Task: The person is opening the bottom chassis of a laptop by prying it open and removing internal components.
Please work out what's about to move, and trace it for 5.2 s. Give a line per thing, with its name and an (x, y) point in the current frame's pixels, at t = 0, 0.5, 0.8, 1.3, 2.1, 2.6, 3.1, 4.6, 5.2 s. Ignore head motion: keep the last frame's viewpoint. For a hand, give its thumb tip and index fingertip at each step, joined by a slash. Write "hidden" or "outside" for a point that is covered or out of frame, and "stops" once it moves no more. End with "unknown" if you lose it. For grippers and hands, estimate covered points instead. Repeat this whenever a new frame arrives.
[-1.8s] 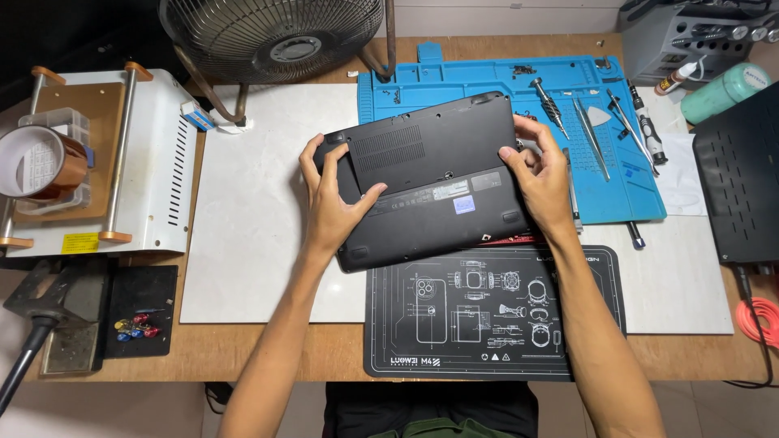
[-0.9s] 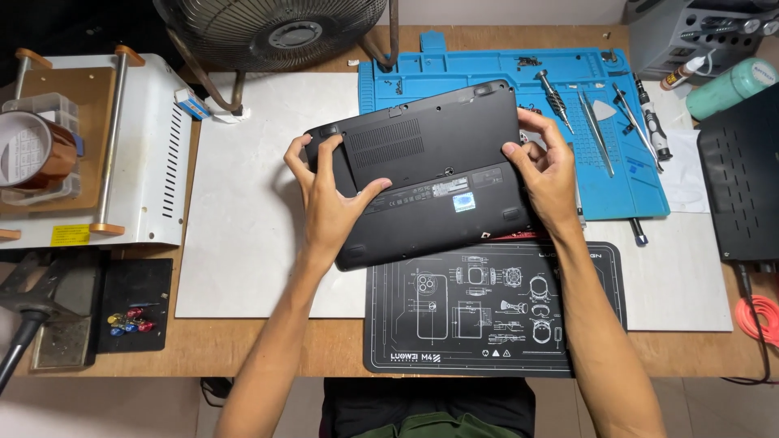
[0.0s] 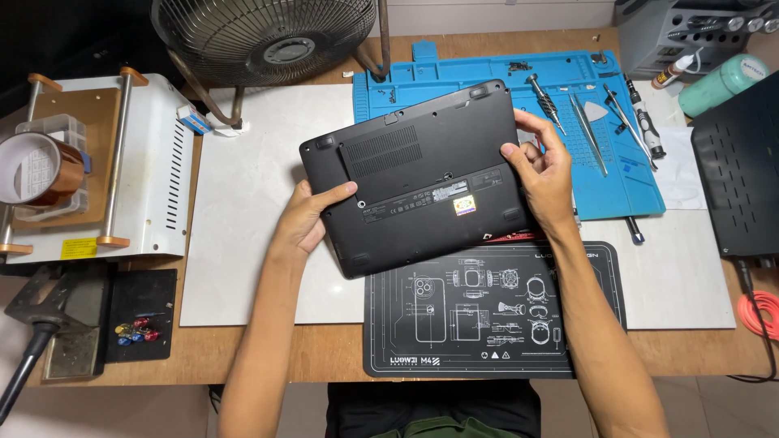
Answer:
black laptop bottom cover: (420, 179) (420, 180) (417, 180) (414, 175) (417, 183) (424, 196) (425, 197) (417, 207) (416, 207)
right hand: (505, 144)/(513, 113) (504, 145)/(512, 113) (503, 144)/(526, 103) (514, 141)/(507, 126) (528, 140)/(523, 153) (526, 142)/(527, 162) (532, 145)/(529, 167) (521, 147)/(526, 181) (518, 148)/(529, 182)

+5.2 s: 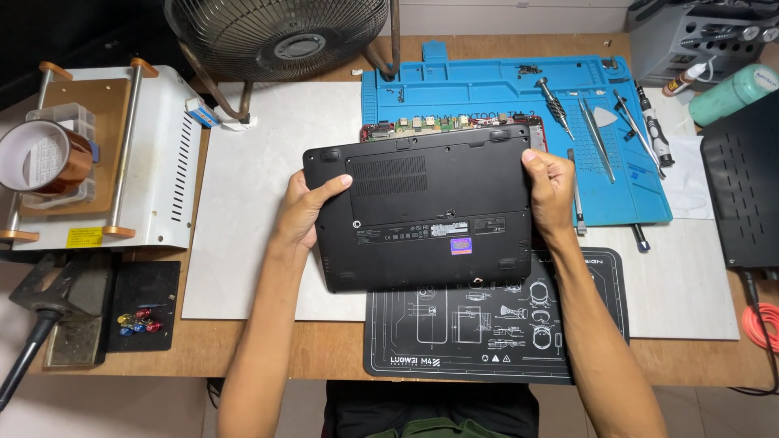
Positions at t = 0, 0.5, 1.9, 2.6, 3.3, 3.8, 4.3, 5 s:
black laptop bottom cover: (422, 208) (426, 217) (424, 219) (426, 221) (426, 220) (426, 221) (426, 216) (409, 160)
left hand: (353, 177)/(346, 172) (362, 182)/(351, 176) (353, 175)/(343, 174) (359, 175)/(349, 173) (359, 174)/(347, 174) (361, 175)/(349, 174) (359, 172)/(346, 173) (319, 150)/(311, 158)
right hand: (526, 151)/(536, 186) (532, 145)/(530, 174) (526, 146)/(527, 168) (522, 147)/(524, 160) (523, 147)/(525, 159) (519, 149)/(523, 161) (523, 143)/(517, 152) (544, 152)/(505, 133)

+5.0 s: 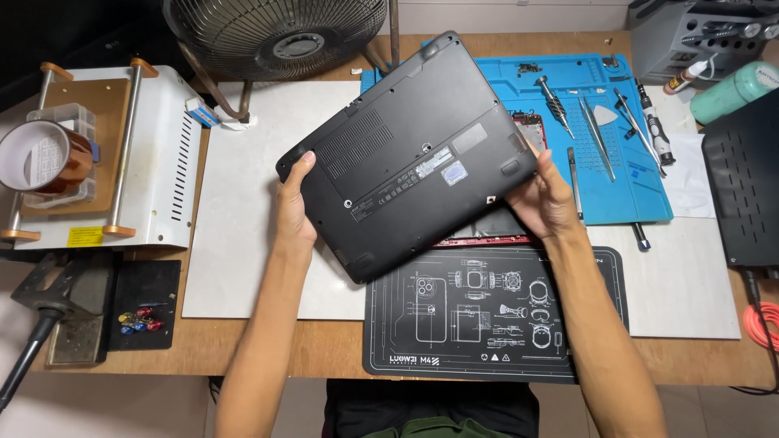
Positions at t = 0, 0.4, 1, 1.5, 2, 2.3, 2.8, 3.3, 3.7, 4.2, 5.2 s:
black laptop bottom cover: (408, 158) (416, 161) (413, 168) (441, 185) (444, 179) (440, 173) (439, 173) (437, 172) (439, 173) (442, 172) (440, 190)
left hand: (318, 148)/(310, 156) (338, 159)/(323, 155) (337, 160)/(319, 159) (341, 174)/(357, 160) (355, 188)/(366, 172) (359, 190)/(369, 171) (361, 191)/(369, 172) (362, 190)/(368, 169) (363, 191)/(371, 170) (370, 205)/(376, 165) (365, 190)/(371, 180)
right hand: (543, 150)/(504, 131) (494, 178)/(490, 148) (485, 181)/(485, 152) (521, 162)/(518, 146) (540, 138)/(519, 128) (535, 142)/(511, 133) (517, 151)/(503, 129) (510, 153)/(504, 127) (508, 149)/(509, 124) (510, 150)/(510, 123) (502, 162)/(498, 137)

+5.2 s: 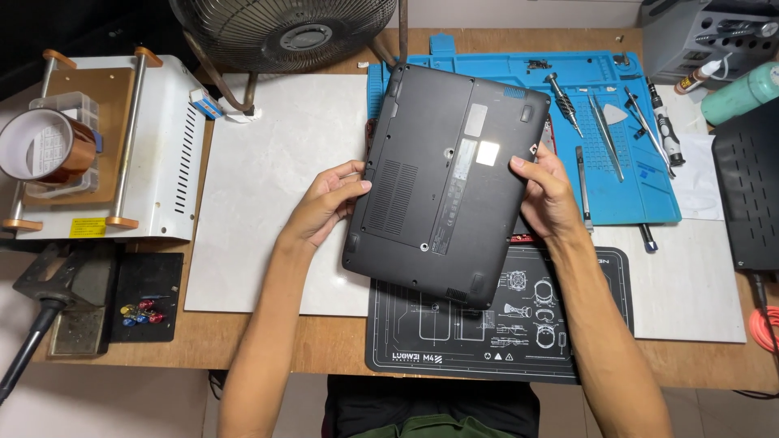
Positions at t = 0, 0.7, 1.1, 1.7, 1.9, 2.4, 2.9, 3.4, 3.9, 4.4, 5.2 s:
black laptop bottom cover: (446, 185) (441, 186) (440, 187) (442, 201) (437, 201) (434, 203) (435, 203) (416, 214) (408, 211) (412, 168) (559, 101)
left hand: (369, 184)/(376, 174) (373, 184)/(375, 177) (374, 184)/(375, 177) (373, 183)/(373, 178) (375, 183)/(371, 184) (373, 176)/(366, 187) (372, 176)/(367, 187) (349, 169)/(353, 164) (345, 158)/(353, 144) (313, 138)/(341, 132) (313, 167)/(386, 180)
right hand: (510, 158)/(506, 132) (502, 157)/(500, 135) (499, 155)/(496, 135) (503, 162)/(496, 144) (494, 165)/(490, 145) (491, 164)/(486, 147) (516, 166)/(493, 146) (534, 204)/(472, 164) (500, 212)/(462, 163) (482, 199)/(475, 146) (536, 177)/(548, 148)

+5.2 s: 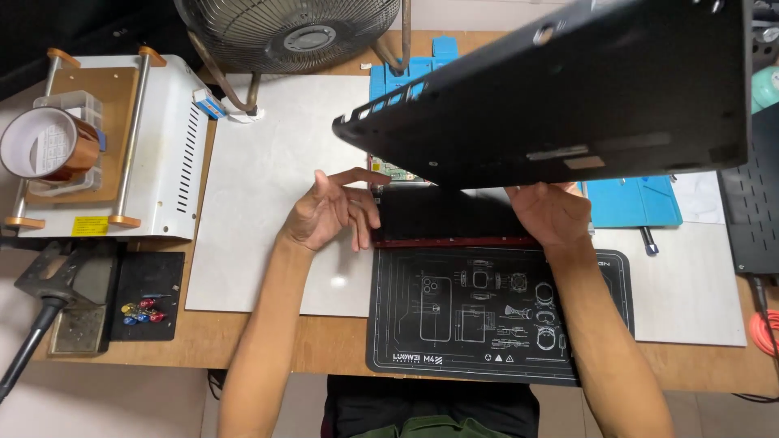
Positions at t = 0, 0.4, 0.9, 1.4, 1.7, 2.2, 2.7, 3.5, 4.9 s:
black laptop bottom cover: (560, 103) (506, 261) (437, 224) (427, 193) (421, 186) (413, 166) (402, 164) (386, 180) (349, 198)
left hand: (315, 168)/(387, 182) (328, 185)/(383, 192) (337, 163)/(349, 155) (300, 130)/(337, 130) (288, 137)/(327, 134) (306, 132)/(319, 158) (331, 163)/(315, 140) (308, 168)/(299, 137) (417, 279)/(380, 226)
right hand: (537, 179)/(549, 150) (588, 211)/(576, 232) (508, 180)/(501, 187) (520, 155)/(487, 139) (513, 160)/(490, 142) (508, 164)/(493, 141) (487, 168)/(483, 145) (458, 193)/(459, 157) (419, 220)/(413, 216)

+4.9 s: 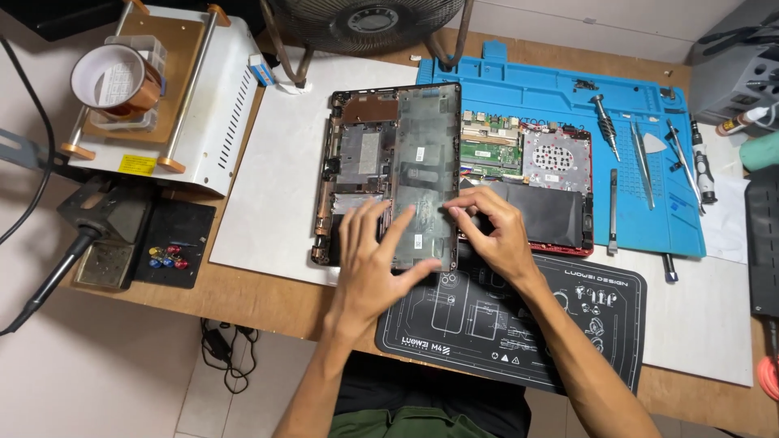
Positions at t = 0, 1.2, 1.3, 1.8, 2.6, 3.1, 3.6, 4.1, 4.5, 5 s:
black laptop bottom cover: (389, 176) (321, 181) (320, 182) (297, 194) (298, 173) (299, 173) stops
left hand: (441, 266)/(414, 210) (331, 268)/(365, 227) (328, 269)/(362, 228) (306, 266)/(346, 238) (297, 269)/(330, 221) (312, 271)/(324, 223) (359, 235)/(350, 198) (441, 207)/(426, 173) (430, 187)/(424, 163) (449, 182)/(447, 157)
right hand: (451, 210)/(446, 205) (434, 222)/(424, 205) (435, 223)/(424, 206) (434, 224)/(425, 208) (435, 225)/(426, 210) (437, 224)/(428, 212) (462, 206)/(457, 200) (562, 164)/(578, 156) (572, 159)/(583, 152) (583, 156)/(591, 151)

